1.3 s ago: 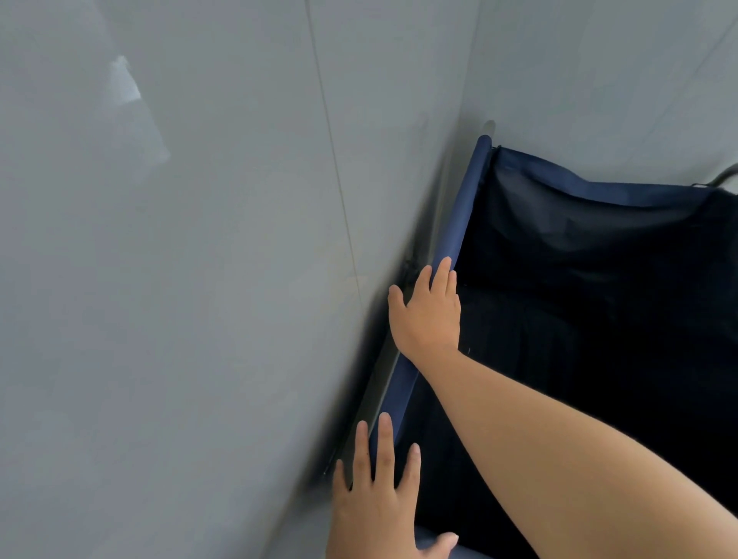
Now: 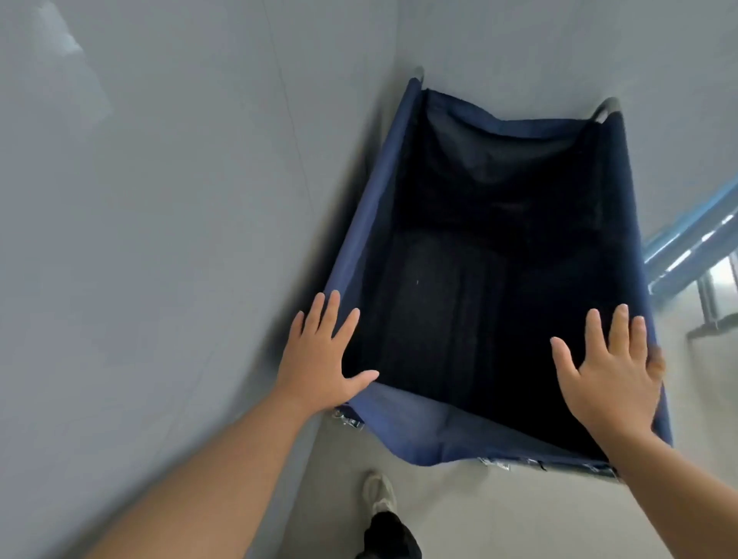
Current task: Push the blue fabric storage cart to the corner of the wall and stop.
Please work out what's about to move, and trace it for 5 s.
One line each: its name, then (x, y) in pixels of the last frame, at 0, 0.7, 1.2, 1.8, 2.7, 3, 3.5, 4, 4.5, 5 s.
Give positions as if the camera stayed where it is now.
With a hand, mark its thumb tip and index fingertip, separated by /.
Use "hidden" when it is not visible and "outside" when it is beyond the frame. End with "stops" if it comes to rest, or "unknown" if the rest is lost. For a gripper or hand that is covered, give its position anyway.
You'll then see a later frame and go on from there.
blue fabric storage cart: (490, 282) (497, 305) (503, 292) (492, 286) stops
left hand: (374, 372)/(350, 312) (374, 367)/(349, 304) (376, 364)/(347, 308) (376, 365)/(350, 307) (377, 365)/(352, 308) (378, 365)/(353, 310) (376, 365)/(352, 311) (375, 365)/(350, 310) (379, 359)/(348, 312) (384, 359)/(350, 314)
right hand: (561, 340)/(597, 315) (603, 405)/(642, 382) (599, 409)/(638, 387) stops

